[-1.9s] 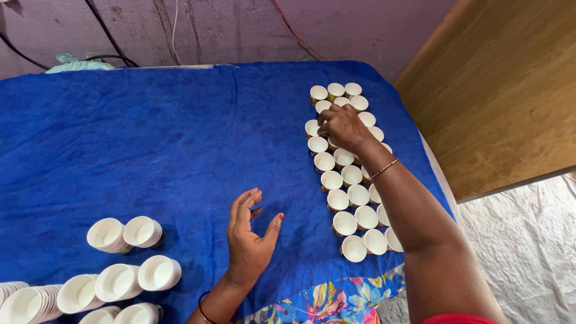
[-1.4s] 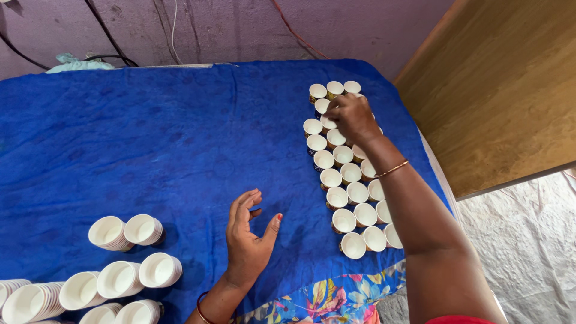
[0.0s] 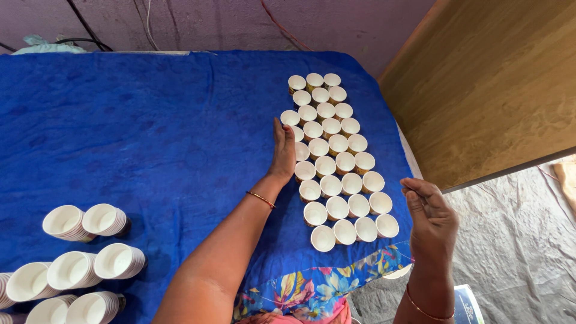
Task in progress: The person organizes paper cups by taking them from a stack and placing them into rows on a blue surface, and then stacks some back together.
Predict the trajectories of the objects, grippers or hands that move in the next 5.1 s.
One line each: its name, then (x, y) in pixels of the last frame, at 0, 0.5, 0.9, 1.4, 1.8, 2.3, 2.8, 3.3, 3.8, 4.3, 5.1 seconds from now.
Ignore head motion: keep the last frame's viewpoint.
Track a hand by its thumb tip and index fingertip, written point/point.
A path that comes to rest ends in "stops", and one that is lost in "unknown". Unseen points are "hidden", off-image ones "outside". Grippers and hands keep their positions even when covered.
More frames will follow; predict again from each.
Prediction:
stack of paper cups: (119, 261) (119, 261) (119, 261) (119, 261) (119, 261) (119, 261) (119, 261) (127, 267) (140, 265) (209, 282) (256, 242)
left hand: (287, 127)/(276, 118) (282, 131)/(271, 122) (227, 196)/(225, 163) outside/(76, 238) outside outside outside outside outside (212, 298)/(195, 248) (257, 229)/(265, 213)
right hand: (408, 193)/(407, 182) (416, 202)/(416, 190) (424, 201)/(427, 189) (320, 216)/(317, 207) (194, 284)/(186, 274) outside/(111, 312) (152, 279)/(156, 216) (148, 281)/(155, 215) (152, 280)/(167, 212) (225, 298)/(235, 228) (287, 235)/(283, 228)

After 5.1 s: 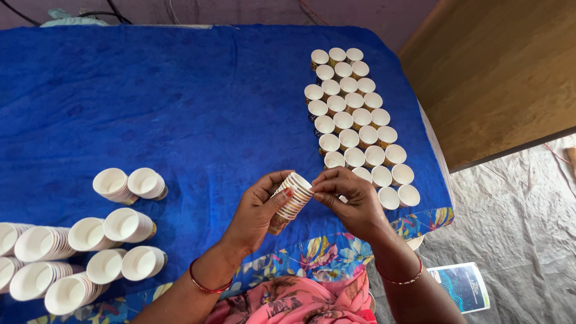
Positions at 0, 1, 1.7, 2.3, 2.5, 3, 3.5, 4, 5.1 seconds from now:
stack of paper cups: (290, 200) (274, 186) (272, 186) (268, 172) (275, 145) (276, 147) (267, 166) (269, 168) (263, 166)
paper cup: hidden hidden hidden hidden hidden (291, 101) (302, 59) (303, 63) (309, 62)
left hand: (287, 190)/(294, 177) (272, 176)/(273, 165) (270, 176)/(271, 164) (267, 163)/(264, 155) (277, 135)/(270, 127) (281, 142)/(271, 129) (273, 159)/(264, 149) (274, 161)/(266, 151) (265, 156)/(254, 146)
right hand: (316, 196)/(312, 190) (314, 74)/(310, 72) (314, 82)/(310, 80) (320, 67)/(317, 60) (300, 103)/(296, 100) (305, 96)/(301, 92) (310, 63)/(308, 62) (312, 68)/(308, 70) (291, 194)/(286, 184)

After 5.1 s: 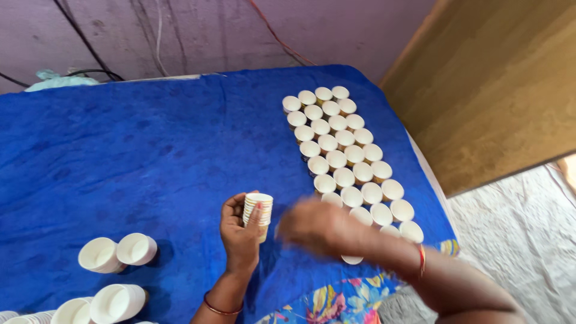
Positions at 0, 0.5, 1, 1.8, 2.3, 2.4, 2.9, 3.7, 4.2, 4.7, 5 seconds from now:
stack of paper cups: (257, 213) (277, 271) (288, 304) (289, 312) (284, 314) (281, 312) (279, 313) (279, 315) (294, 312) (303, 318) (279, 310)
yellow paper cup: hidden hidden hidden (302, 304) (363, 258) (384, 246) (334, 258) stops
left hand: (259, 204)/(247, 194) (279, 270)/(270, 251) (292, 308)/(286, 283) (294, 318)/(289, 293) (292, 315)/(286, 291) (288, 313)/(282, 289) (284, 312)/(278, 289) (283, 313)/(277, 290) (308, 322)/(296, 293) outside/(306, 301) (296, 314)/(280, 288)
right hand: (289, 247)/(284, 237) (318, 296)/(316, 284) (319, 314)/(320, 292) (317, 318)/(315, 311) (376, 273)/(379, 268) (391, 263)/(395, 259) (346, 273)/(340, 269) (347, 272)/(341, 268) (325, 321)/(323, 306) (321, 322)/(321, 317) (346, 258)/(345, 251)

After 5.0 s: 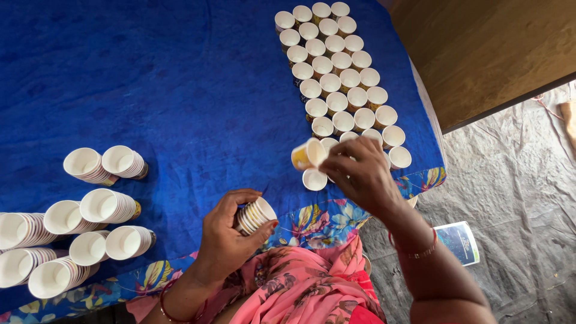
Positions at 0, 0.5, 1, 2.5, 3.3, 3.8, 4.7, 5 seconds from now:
stack of paper cups: (256, 217) (245, 222) (248, 221) (249, 227) (251, 224) (250, 220) (250, 222) (243, 226)
yellow paper cup: hidden hidden hidden hidden hidden hidden (291, 97) (294, 109)
left hand: (272, 221)/(257, 198) (262, 227)/(247, 204) (264, 225)/(250, 203) (260, 224)/(253, 210) (259, 219)/(253, 207) (255, 215)/(245, 206) (255, 216)/(249, 207) (250, 219)/(245, 211)
right hand: (325, 175)/(325, 168) (324, 158)/(316, 160) (330, 154)/(323, 155) (314, 135)/(312, 136) (314, 137)/(312, 140) (327, 128)/(323, 122) (304, 110)/(307, 105) (306, 119)/(307, 116)

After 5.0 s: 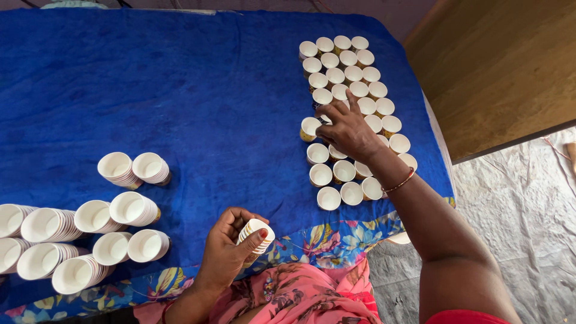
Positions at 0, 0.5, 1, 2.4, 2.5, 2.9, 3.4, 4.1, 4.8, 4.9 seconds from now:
stack of paper cups: (256, 238) (258, 238) (265, 232) (255, 228) (255, 229) (248, 231) (251, 230) (255, 225) (249, 235) (249, 235)
yellow paper cup: hidden hidden hidden (292, 117) (296, 106) (304, 113) (304, 117) stops
left hand: (263, 231)/(258, 222) (265, 230)/(259, 220) (269, 223)/(263, 218) (258, 222)/(255, 211) (259, 224)/(255, 214) (252, 226)/(248, 215) (255, 225)/(252, 215) (263, 225)/(257, 212) (255, 232)/(252, 220) (255, 231)/(252, 219)
right hand: (320, 139)/(321, 135) (327, 142)/(321, 140) (295, 229)/(292, 212) (308, 127)/(312, 121) (308, 117)/(310, 115) (315, 118)/(314, 119) (318, 119)/(316, 122) (277, 235)/(274, 227) (307, 101)/(305, 101) (308, 103)/(306, 103)

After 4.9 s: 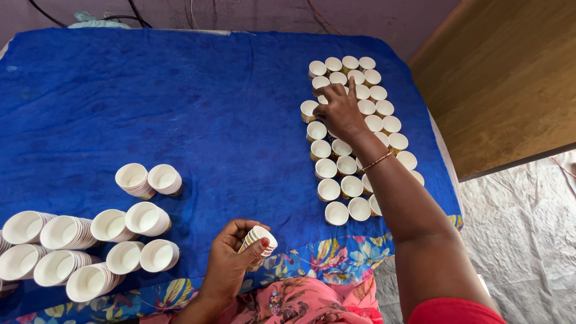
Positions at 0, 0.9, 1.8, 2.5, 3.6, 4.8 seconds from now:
stack of paper cups: (258, 244) (260, 243) (263, 236) (258, 237) (264, 201) (259, 207)
paper cup: hidden hidden (306, 86) (308, 100) (311, 94) (311, 94)
left hand: (264, 240)/(262, 228) (267, 240)/(264, 227) (269, 232)/(266, 223) (265, 231)/(263, 224) (266, 193)/(262, 188) (250, 194)/(251, 189)
right hand: (317, 116)/(315, 116) (327, 118)/(319, 114) (320, 99)/(321, 94) (317, 104)/(314, 105) (283, 208)/(278, 202) (315, 89)/(311, 87)

